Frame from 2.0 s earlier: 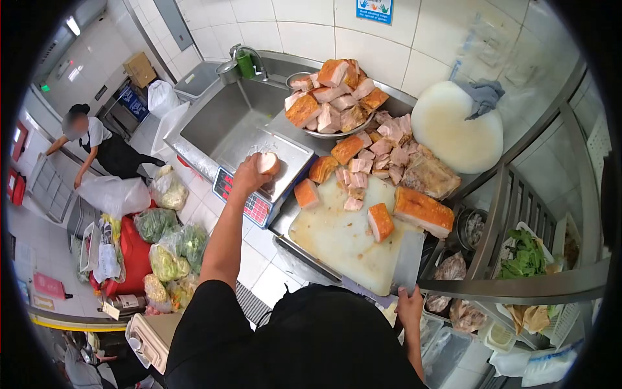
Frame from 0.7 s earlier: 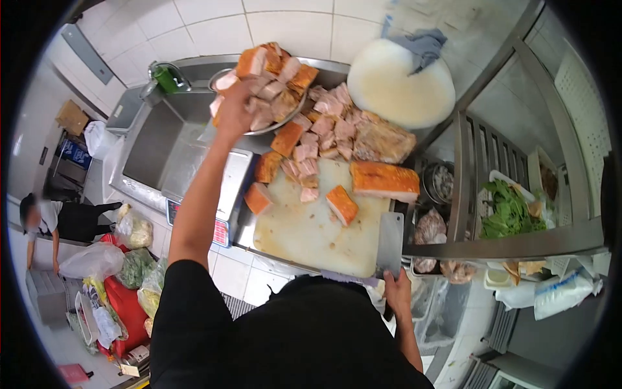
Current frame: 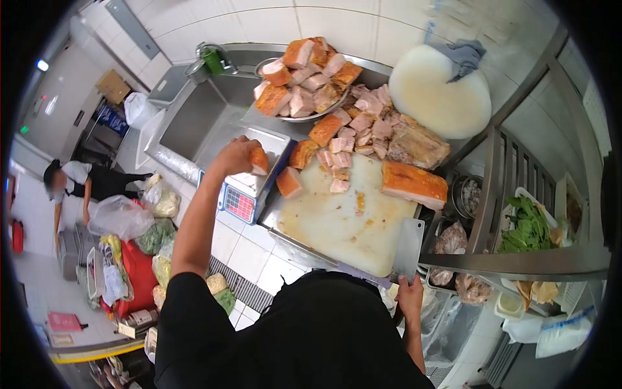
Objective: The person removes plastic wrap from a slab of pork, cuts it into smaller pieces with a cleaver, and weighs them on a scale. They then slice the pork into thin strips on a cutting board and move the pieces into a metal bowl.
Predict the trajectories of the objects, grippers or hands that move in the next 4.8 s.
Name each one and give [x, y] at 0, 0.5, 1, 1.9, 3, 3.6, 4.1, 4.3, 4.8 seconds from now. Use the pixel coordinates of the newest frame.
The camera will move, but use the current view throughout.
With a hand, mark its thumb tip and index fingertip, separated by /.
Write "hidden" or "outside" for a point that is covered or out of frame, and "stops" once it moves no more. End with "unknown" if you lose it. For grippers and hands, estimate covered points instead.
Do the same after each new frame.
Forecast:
steel cleaver: [408, 248] [400, 240] [403, 245] [382, 235] [363, 216] [352, 208] [357, 219] [355, 213] [360, 221]
orange-skinned roast pork block: [258, 159] [237, 160] [248, 160] [355, 203] [348, 217] [346, 214] [346, 222] [346, 222] [342, 216]
thin pink pork slice: hidden hidden hidden hidden hidden hidden [354, 168] [341, 172] [341, 172]
left hand: [248, 169]/[260, 149] [225, 147]/[227, 118] [253, 170]/[244, 148] [350, 217]/[357, 193] [350, 210]/[343, 200] [347, 206]/[340, 197] [363, 182]/[370, 174] [350, 193]/[348, 181] [348, 228]/[346, 206]
right hand: [401, 276]/[403, 273] [397, 269]/[399, 266] [399, 273]/[401, 270] [383, 265]/[390, 262] [369, 246]/[373, 243] [363, 237]/[365, 235] [364, 235]/[365, 231] [364, 238]/[365, 234] [376, 249]/[376, 246]

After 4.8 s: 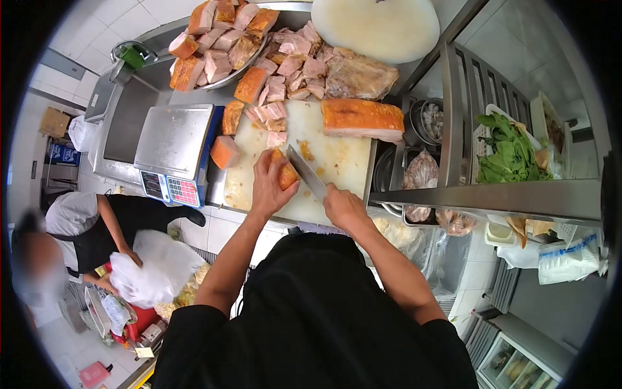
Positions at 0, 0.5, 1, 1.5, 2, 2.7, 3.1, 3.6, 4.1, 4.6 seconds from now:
steel cleaver: [307, 173] [306, 166] [289, 182] [278, 169] [273, 166] [326, 162] [362, 184] [356, 186] [364, 190] [357, 192]
orange-skinned roast pork block: [285, 172] [267, 184] [274, 186] [276, 185] [274, 184] [272, 184] [272, 181] [177, 143] [178, 151] [178, 151]
small browned pork trimming: hidden [316, 148] [316, 148] [316, 148] [316, 148] [316, 148] [316, 148] [316, 148] [303, 141] [292, 137]
pink pork trimming: hidden hidden hidden hidden hidden [313, 169] [314, 169] [314, 169] [305, 156] [256, 136]
left hand: [296, 184]/[286, 160] [276, 198]/[256, 178] [272, 184]/[270, 170] [275, 185]/[271, 171] [274, 183]/[270, 169] [273, 190]/[262, 178] [275, 191]/[255, 171] [177, 149]/[160, 146] [317, 164]/[318, 150] [268, 141]/[266, 136]
right hand: [332, 199]/[333, 196] [325, 200]/[332, 196] [315, 211]/[318, 206] [304, 197]/[306, 193] [296, 196]/[298, 192] [339, 193]/[347, 188] [362, 217]/[364, 214] [359, 218]/[362, 214] [365, 221]/[368, 218] [362, 222]/[363, 221]

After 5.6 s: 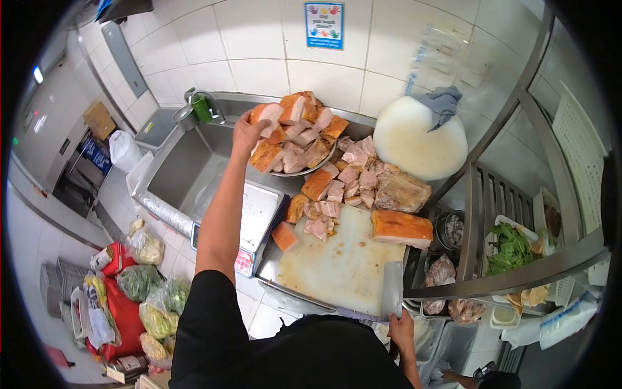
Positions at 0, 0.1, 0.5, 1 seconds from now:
steel cleaver: [393, 289] [393, 291] [393, 296] [400, 304]
orange-skinned roast pork block: [265, 117] [272, 107] [322, 95] [325, 98]
left hand: [269, 123]/[259, 113] [275, 111]/[267, 104] [320, 102]/[314, 83] [310, 103]/[324, 91]
right hand: [391, 313]/[392, 314] [391, 316]/[393, 316] [390, 321]/[392, 323] [395, 326]/[398, 330]

